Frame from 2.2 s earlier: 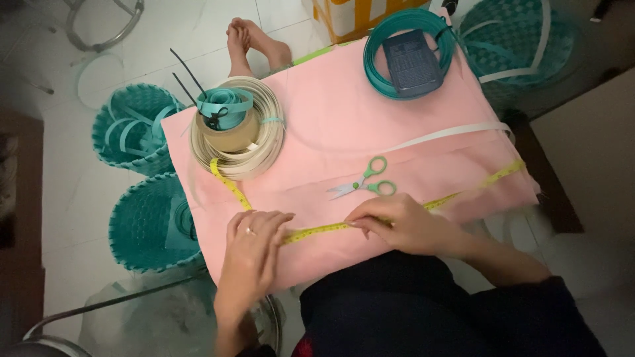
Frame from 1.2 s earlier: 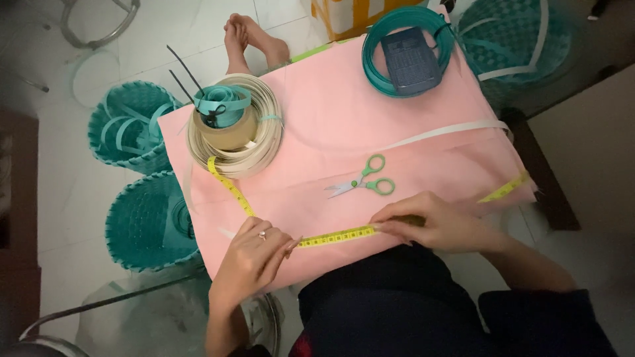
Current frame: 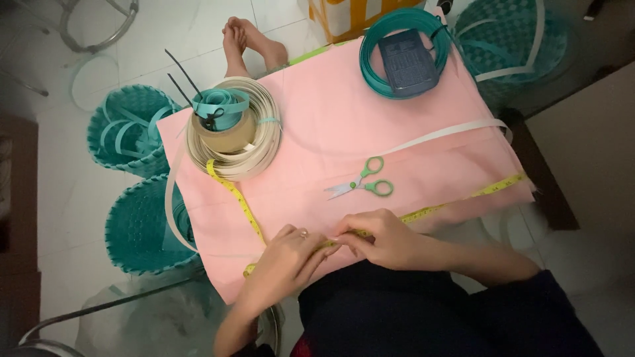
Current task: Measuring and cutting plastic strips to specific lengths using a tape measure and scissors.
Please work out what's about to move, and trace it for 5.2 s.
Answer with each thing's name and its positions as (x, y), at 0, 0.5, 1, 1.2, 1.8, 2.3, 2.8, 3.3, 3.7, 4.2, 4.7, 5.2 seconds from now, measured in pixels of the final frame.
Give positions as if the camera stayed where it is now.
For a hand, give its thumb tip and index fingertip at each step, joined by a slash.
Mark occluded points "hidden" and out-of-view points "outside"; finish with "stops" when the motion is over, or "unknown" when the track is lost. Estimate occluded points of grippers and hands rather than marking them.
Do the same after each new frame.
yellow tape measure: (332, 241) (336, 249) (337, 235) (337, 233) (329, 244) (338, 252) (342, 249) (323, 253) (318, 254) (303, 186) (300, 192) (326, 204)
white plastic strip piece: (187, 243) (204, 251) (201, 249) (201, 249) (198, 253) (200, 245) (205, 248) (271, 236) (282, 229) (197, 232) (210, 210) (214, 218)
long white plastic strip from coil: (456, 128) (457, 126) (458, 127) (458, 127) (456, 124) (457, 120) (456, 118) (455, 121) (498, 118) (517, 89) (525, 109) (520, 117)
left hand: (329, 253)/(328, 247) (296, 260)/(301, 259) (283, 252)/(287, 257) (284, 250)/(286, 259) (335, 254)/(330, 238) (313, 265)/(315, 265) (298, 267)/(303, 265) (413, 249)/(415, 248) (410, 226)/(416, 220) (271, 208)/(277, 213) (278, 222)/(281, 182) (307, 213)/(315, 213)
right hand: (344, 244)/(339, 244) (368, 247)/(367, 256) (380, 229)/(376, 236) (378, 227)/(374, 234) (351, 243)/(344, 246) (370, 249)/(364, 254) (401, 240)/(393, 236) (517, 231)/(507, 228) (540, 207)/(526, 196) (339, 171)/(335, 171) (340, 182)/(338, 181) (347, 199)/(342, 201)

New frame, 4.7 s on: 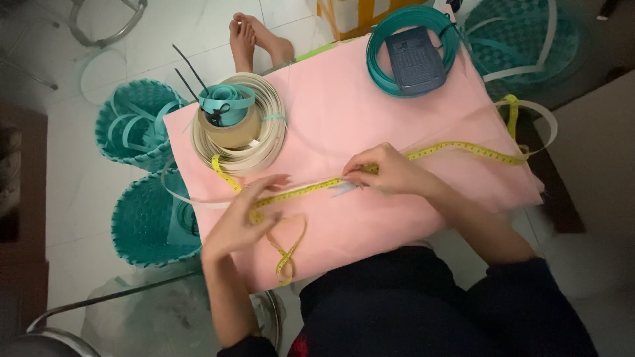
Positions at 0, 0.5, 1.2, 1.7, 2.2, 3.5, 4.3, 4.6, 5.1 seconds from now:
yellow tape measure: (308, 189) (334, 201) (327, 207) (336, 202) (342, 205) (342, 185) stops
green-handled scissors: (349, 186) (349, 186) (349, 186) (349, 186) (349, 186) (349, 186) (380, 189) (387, 204) (364, 224)
white plastic strip piece: (218, 205) (222, 213) (219, 224) (218, 210) (219, 221) (224, 230) (230, 237) stops
long white plastic strip from coil: (541, 109) (535, 117) (536, 111) (523, 118) (517, 115) (515, 98) (516, 96) (516, 89) (518, 85)
left hand: (285, 218)/(289, 179) (314, 210)/(323, 210) (294, 217)/(302, 221) (319, 208)/(323, 185) (325, 211)/(331, 215) (326, 192)/(335, 192) (328, 195)/(338, 193) stops
right hand: (348, 179)/(346, 179) (355, 197)/(350, 199) (383, 193)/(375, 190) (358, 198)/(354, 199) (373, 195)/(364, 196) (366, 208)/(361, 199) (402, 197)/(395, 180) (408, 210)/(392, 192) (371, 240)/(361, 225)

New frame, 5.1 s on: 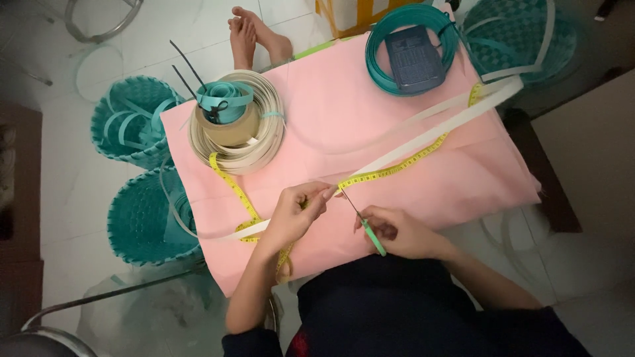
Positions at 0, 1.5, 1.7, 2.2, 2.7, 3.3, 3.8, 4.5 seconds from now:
yellow tape measure: (345, 182) (336, 176) (338, 180) (309, 167) (326, 176) (326, 177) (329, 181) (324, 191)
long white plastic strip from coil: (518, 83) (519, 89) (516, 80) (521, 98) (517, 79) (516, 79) (518, 87) (545, 157)
left hand: (331, 192)/(339, 191) (317, 185)/(323, 170) (315, 189)/(333, 185) (320, 194)/(316, 155) (328, 194)/(335, 198) (324, 196)/(337, 195) (327, 200)/(339, 199) (332, 201)/(343, 200)
right hand: (370, 238)/(360, 223) (358, 234)/(354, 221) (359, 235)/(354, 221) (360, 240)/(356, 226) (358, 236)/(355, 222) (357, 237)/(354, 223) (358, 237)/(356, 222) (357, 232)/(356, 216)

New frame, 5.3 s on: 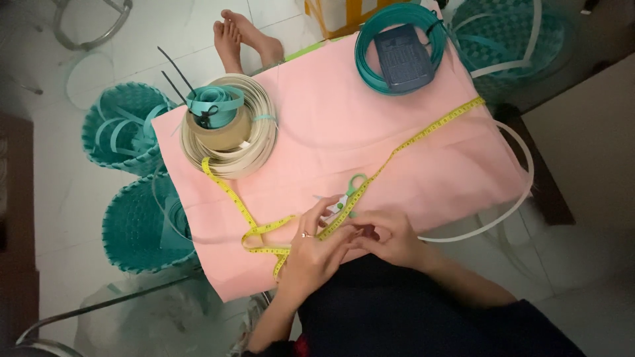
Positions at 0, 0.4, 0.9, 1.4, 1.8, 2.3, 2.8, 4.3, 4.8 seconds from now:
yellow tape measure: (335, 224) (333, 234) (330, 274) stops
white plastic strip piece: (223, 241) (224, 240) (216, 257) (204, 288) (304, 176) (492, 221) hidden hidden hidden
left hand: (353, 243)/(357, 224) (348, 270)/(334, 226) (209, 254)/(190, 238) (230, 224)/(201, 259) (346, 263)/(361, 250) (338, 237)/(341, 213) (339, 230)/(341, 206) stops
right hand: (357, 242)/(351, 223) (354, 238)/(348, 228) (350, 229)/(345, 217) (348, 222)/(340, 211) (388, 202)/(353, 195) (602, 208)/(589, 193) unknown

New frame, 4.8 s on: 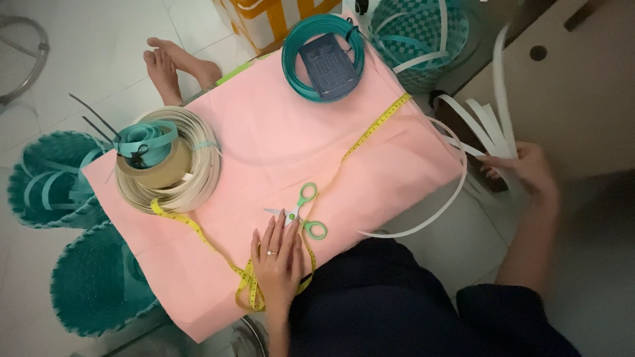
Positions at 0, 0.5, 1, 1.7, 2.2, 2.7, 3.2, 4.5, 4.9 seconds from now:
long white plastic strip from coil: (461, 151) (461, 151) (461, 151) (390, 139) (345, 191) (241, 173) (207, 138) (188, 223) (199, 242)
left hand: (299, 241)/(296, 220) (298, 242)/(295, 219) (294, 245)/(285, 222) (264, 283)/(253, 264) (137, 217)/(107, 206) (122, 188)/(111, 179) (117, 194)/(104, 186) (174, 236)/(165, 234) (208, 249)/(194, 236)
right hand: (486, 163)/(493, 154) (451, 189)/(455, 179) (506, 134)/(509, 129) (399, 141)/(404, 132) (361, 175)/(352, 144) (255, 180)/(257, 175) (224, 156)/(231, 153) (211, 211)/(218, 194) (218, 242)/(229, 232)

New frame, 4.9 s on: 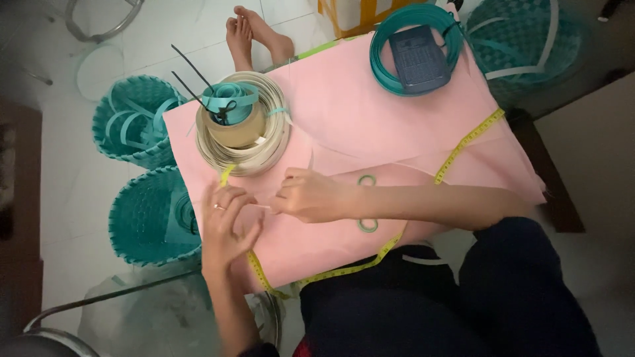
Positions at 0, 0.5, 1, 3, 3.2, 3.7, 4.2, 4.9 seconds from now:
long white plastic strip from coil: (264, 207) (321, 292) (430, 174) (428, 158) (492, 173) (473, 47) (390, 21) (435, 119)
left hand: (262, 215)/(253, 199) (275, 242)/(278, 230) (244, 226)/(229, 221) (264, 224)/(274, 221) (242, 222)/(259, 223) (256, 238)/(265, 243) (284, 228)/(287, 213) (306, 205)/(315, 183)
right hand: (275, 210)/(287, 204) (347, 277)/(313, 225) (455, 182)/(461, 162) (449, 23)/outside (411, 74)/(412, 62) (404, 72)/(390, 47) (420, 14)/(426, 10) (371, 249)/(371, 238)

